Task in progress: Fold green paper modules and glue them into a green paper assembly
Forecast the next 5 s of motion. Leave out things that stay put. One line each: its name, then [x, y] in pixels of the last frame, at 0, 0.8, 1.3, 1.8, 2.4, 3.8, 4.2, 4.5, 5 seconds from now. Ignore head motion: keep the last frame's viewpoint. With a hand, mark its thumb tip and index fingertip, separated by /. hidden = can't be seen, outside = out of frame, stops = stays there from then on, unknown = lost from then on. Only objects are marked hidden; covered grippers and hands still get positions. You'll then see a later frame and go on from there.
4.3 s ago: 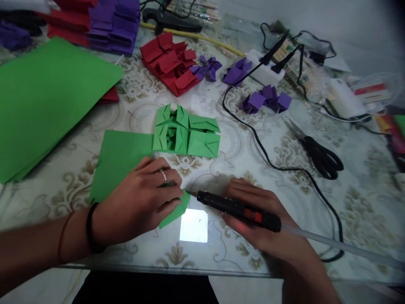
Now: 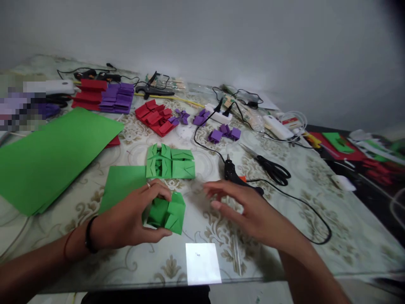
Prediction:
small folded green paper module: [168, 212] [168, 203] [167, 199] [169, 198] [169, 199] [167, 206] [167, 208] stops
left hand: [166, 227]/[172, 203] [167, 219]/[166, 187] [168, 214]/[169, 194] [160, 190]/[158, 181] [145, 163]/[145, 171] [169, 205]/[174, 197] [166, 205]/[175, 196] [169, 207]/[176, 196] [166, 210]/[175, 193]
right hand: [212, 201]/[203, 188] [183, 196]/[177, 188] [183, 196]/[177, 186] [179, 196]/[178, 185] [180, 198]/[177, 185] [179, 203]/[177, 198] [177, 206]/[175, 201] [176, 206]/[174, 202] [175, 205]/[171, 197]

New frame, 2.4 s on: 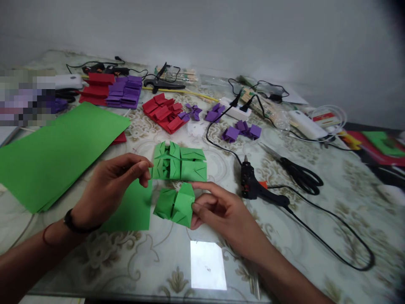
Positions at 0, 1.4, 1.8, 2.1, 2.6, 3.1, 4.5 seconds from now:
small folded green paper module: [175, 205] [174, 215] [173, 217] [172, 217] [171, 217] [167, 220] [166, 213]
left hand: [150, 163]/[150, 173] [175, 213]/[182, 204] [173, 213]/[183, 204] [175, 216]/[183, 202] [172, 217]/[183, 199] [177, 218]/[177, 217] [172, 212]/[174, 200]
right hand: [189, 205]/[185, 189] [187, 212]/[185, 206] [185, 216]/[183, 210] [184, 215]/[182, 211] [183, 213]/[178, 203] [180, 214]/[180, 223] [184, 199]/[187, 220]

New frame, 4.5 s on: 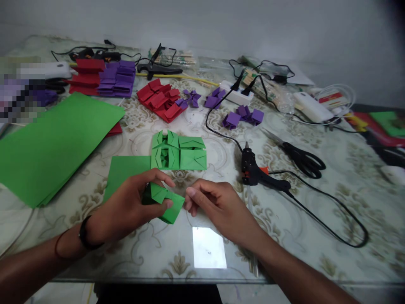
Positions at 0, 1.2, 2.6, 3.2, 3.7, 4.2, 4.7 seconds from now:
small folded green paper module: [166, 203] [170, 197] [178, 186] stops
left hand: [171, 201]/[173, 189] [162, 187]/[161, 196] [151, 162]/[157, 161] [147, 155]/[147, 173] [146, 154]/[151, 159] [134, 140]/[131, 145] [125, 129]/[126, 127]
right hand: [183, 187]/[187, 208] [180, 193]/[187, 207] [190, 181]/[195, 195] [188, 182]/[194, 196] [190, 183]/[195, 197] [189, 184]/[194, 198] [193, 185]/[196, 199]

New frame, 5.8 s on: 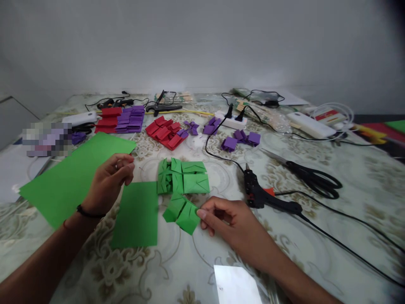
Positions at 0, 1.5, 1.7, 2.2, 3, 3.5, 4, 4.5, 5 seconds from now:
small folded green paper module: [182, 214] [167, 222] [168, 222] [167, 219] [167, 218] [176, 240] [176, 232] [175, 232] [179, 233]
left hand: [136, 165]/[134, 162] [173, 217]/[174, 203] [174, 218]/[175, 203] [171, 217]/[175, 202] [170, 214]/[170, 202] [179, 230]/[178, 230] [178, 219]/[161, 241] [173, 210]/[152, 232] [178, 225]/[158, 240]
right hand: [195, 210]/[200, 224] [188, 220]/[197, 230] [190, 212]/[201, 232] [191, 216]/[195, 230] [188, 221]/[189, 227] [188, 228]/[192, 240] [182, 238]/[192, 241] [184, 230]/[188, 238] [185, 224]/[192, 235]

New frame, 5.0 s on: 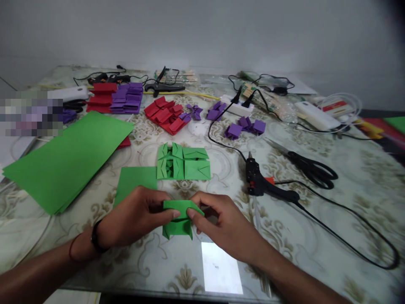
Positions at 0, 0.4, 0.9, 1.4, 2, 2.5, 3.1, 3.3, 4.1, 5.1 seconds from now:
black hot glue gun: [259, 182] [259, 182] [259, 182] [259, 182] [310, 171] [240, 202] [232, 204] [232, 205] [236, 203] [240, 203]
small folded green paper module: [179, 218] [179, 213] [175, 216] [172, 215] [175, 211] [173, 211] [174, 214] [174, 214] [171, 210] [164, 204]
left hand: [178, 210]/[157, 224] [179, 205]/[164, 221] [178, 210]/[184, 198] [171, 209]/[183, 206] [169, 207]/[184, 199] [171, 214]/[184, 205] [174, 216]/[184, 208] [174, 217]/[184, 208] [173, 211]/[182, 205] [167, 195]/[173, 197]
right hand: [185, 209]/[192, 219] [187, 207]/[197, 220] [191, 204]/[196, 218] [266, 191]/[265, 178] [269, 171]/[272, 179] [215, 201]/[226, 213] [206, 203]/[217, 216] [206, 203]/[217, 215] [210, 202]/[224, 216] [213, 201]/[230, 213]

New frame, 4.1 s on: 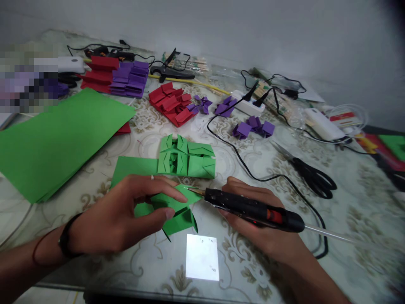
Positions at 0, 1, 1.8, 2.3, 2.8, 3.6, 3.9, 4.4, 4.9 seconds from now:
black hot glue gun: [253, 209] [257, 209] [253, 211] [255, 209] [250, 209] [259, 173] [254, 169] [249, 176] [249, 176]
small folded green paper module: [175, 209] [169, 202] [174, 200] [174, 199] [175, 196] [176, 199] [177, 203] [178, 214] [178, 227]
left hand: [177, 212]/[188, 205] [172, 193]/[179, 195] [174, 196]/[183, 194] [173, 196]/[182, 192] [173, 194]/[183, 189] [171, 191]/[180, 187] [176, 197]/[175, 193] [175, 213]/[164, 191] [176, 222]/[173, 199]
right hand: [218, 203]/[233, 220] [222, 203]/[241, 218] [220, 204]/[243, 220] [223, 202]/[247, 220] [219, 203]/[243, 220] [237, 177]/[251, 180] [256, 177]/[257, 168] [196, 186]/[192, 190] [180, 212]/[185, 209]

